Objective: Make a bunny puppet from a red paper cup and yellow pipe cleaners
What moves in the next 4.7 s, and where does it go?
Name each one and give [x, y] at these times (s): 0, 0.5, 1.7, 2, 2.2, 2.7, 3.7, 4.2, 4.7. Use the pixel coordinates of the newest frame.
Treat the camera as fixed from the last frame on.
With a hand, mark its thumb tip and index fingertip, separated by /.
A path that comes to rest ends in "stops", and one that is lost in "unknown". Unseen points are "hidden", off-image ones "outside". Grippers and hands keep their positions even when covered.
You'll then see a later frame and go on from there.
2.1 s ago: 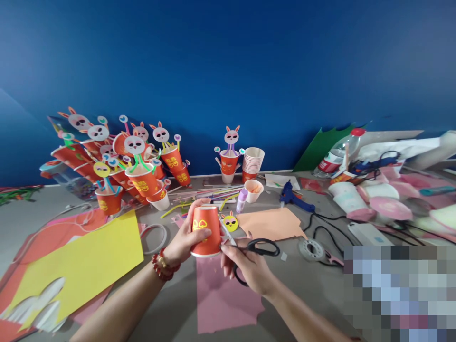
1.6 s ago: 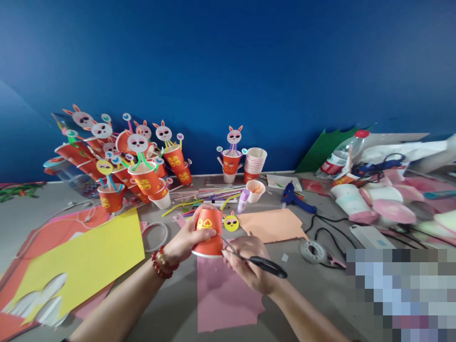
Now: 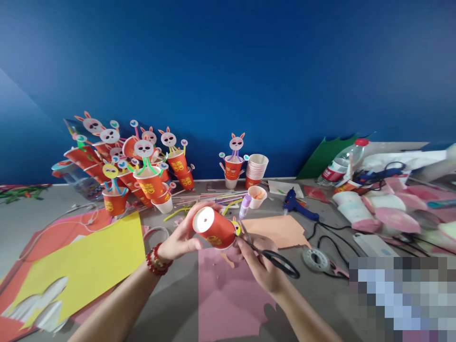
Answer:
red paper cup: [215, 228] [212, 241] [198, 252] [195, 250] [195, 253] [197, 266] [195, 260] [187, 261] [193, 271]
black-handled scissors: [262, 254] [257, 266] [240, 266] [236, 267] [235, 265] [232, 267] [238, 271] [254, 250] [245, 261]
left hand: [203, 244]/[213, 203] [206, 220]/[221, 214] [193, 258]/[189, 214] [201, 272]/[184, 217] [205, 270]/[186, 227] [192, 272]/[199, 256] [203, 271]/[184, 231] [178, 240]/[193, 217] [194, 240]/[210, 234]
right hand: [240, 239]/[238, 256] [241, 238]/[234, 242] [227, 250]/[211, 274] [224, 248]/[211, 278] [221, 250]/[218, 271] [218, 257]/[222, 276] [217, 258]/[216, 281] [233, 239]/[227, 255] [218, 256]/[215, 258]

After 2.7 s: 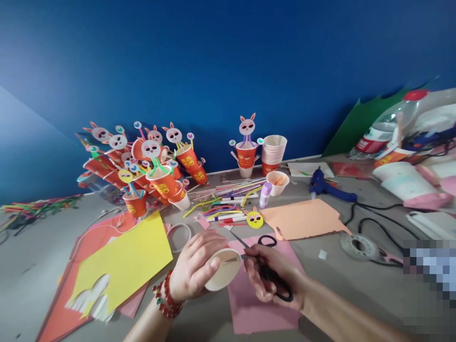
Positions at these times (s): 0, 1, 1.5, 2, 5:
red paper cup: [222, 267] [219, 258] [211, 259] [219, 268] [226, 247]
black-handled scissors: [259, 261] [267, 268] [283, 244] [274, 256] hidden
left hand: [218, 271]/[223, 257] [229, 267]/[203, 229] [198, 239]/[211, 213] [215, 236]/[231, 228] [228, 255]/[220, 224]
right hand: [242, 251]/[250, 272] [242, 255]/[244, 278] [258, 233]/[252, 250] [243, 252]/[240, 254] unknown

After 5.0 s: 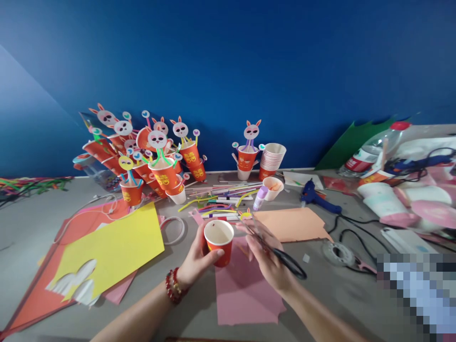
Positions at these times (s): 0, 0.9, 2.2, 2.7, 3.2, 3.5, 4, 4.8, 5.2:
red paper cup: [219, 242] [214, 239] [219, 252] [219, 252] [220, 243] [216, 233] [215, 224] [223, 216] [227, 214]
black-handled scissors: hidden [261, 270] [259, 261] [259, 264] [259, 267] [262, 271] [262, 258] [268, 251] [275, 250]
left hand: [221, 249]/[216, 220] [218, 242]/[209, 217] [220, 244]/[222, 242] [221, 244]/[222, 244] [221, 243]/[225, 242] [218, 242]/[223, 241] [220, 240]/[235, 234] [230, 231]/[243, 228] [235, 227]/[245, 227]

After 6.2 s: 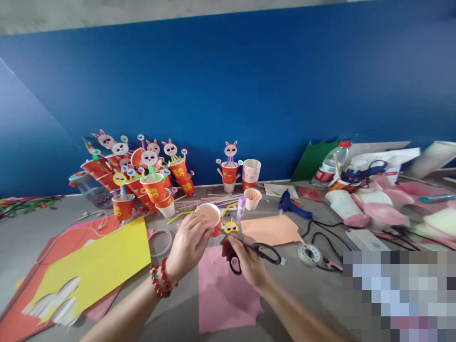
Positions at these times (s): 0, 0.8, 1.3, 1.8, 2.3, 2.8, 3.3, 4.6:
red paper cup: [209, 219] [214, 224] [224, 223] [227, 220] [230, 222] [228, 219] [225, 218] [218, 217]
black-handled scissors: [245, 247] [243, 249] [242, 251] [242, 255] [242, 259] [241, 258] [242, 257] [246, 254]
left hand: [211, 229]/[215, 231] [215, 232]/[217, 237] [218, 236]/[219, 237] [219, 239]/[222, 241] [219, 234]/[218, 237] [217, 234]/[215, 238] [218, 237]/[213, 241] [219, 236]/[220, 231]

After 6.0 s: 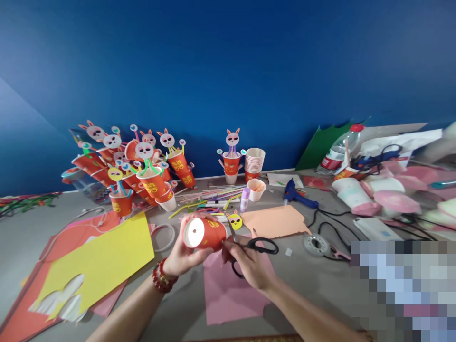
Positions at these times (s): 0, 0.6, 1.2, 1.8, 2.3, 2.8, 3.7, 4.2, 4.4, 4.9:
red paper cup: [206, 234] [209, 236] [211, 247] [211, 249] [208, 253] [207, 262] [203, 265] [202, 260] [201, 264] [204, 253]
black-handled scissors: [244, 247] [249, 242] [249, 250] [246, 254] [242, 252] [244, 262] [242, 261] [241, 247] stops
left hand: [213, 248]/[205, 220] [212, 258]/[200, 229] [213, 274]/[215, 217] [216, 254]/[219, 225] [216, 255]/[222, 226] [213, 270]/[230, 237] [213, 273]/[226, 245] [210, 267]/[222, 235] [209, 273]/[223, 240] [210, 258]/[216, 228]
right hand: [228, 239]/[226, 261] [233, 232]/[231, 253] [230, 235]/[236, 252] [227, 241]/[232, 253] [225, 244]/[233, 259] [226, 258]/[235, 270] [226, 260]/[232, 273] [225, 246]/[234, 268] [225, 250]/[234, 272] [226, 243]/[235, 264]

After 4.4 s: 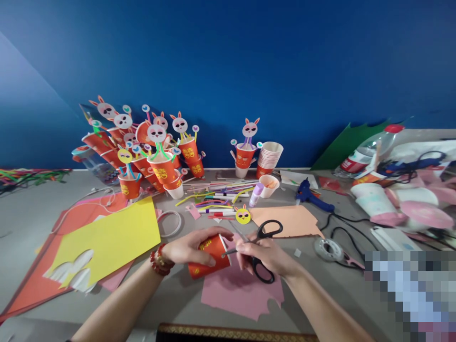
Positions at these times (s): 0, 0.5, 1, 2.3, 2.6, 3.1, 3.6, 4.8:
red paper cup: [209, 256] [211, 245] [214, 240] [218, 241] [217, 240] [219, 244] [219, 246] [200, 260]
black-handled scissors: [252, 246] [254, 244] [251, 243] [249, 279] [261, 269] [253, 280] [255, 277] [251, 256]
left hand: [217, 266]/[232, 234] [217, 251]/[225, 222] [216, 253]/[226, 221] [223, 241]/[217, 221] [221, 242]/[215, 219] [222, 245]/[218, 222] [220, 245]/[219, 225] [195, 242]/[219, 236]
right hand: [235, 245]/[243, 269] [237, 238]/[244, 260] [236, 237]/[242, 262] [228, 253]/[227, 265] [237, 247]/[236, 260] [231, 250]/[229, 260] [234, 250]/[234, 264] [227, 238]/[234, 257]

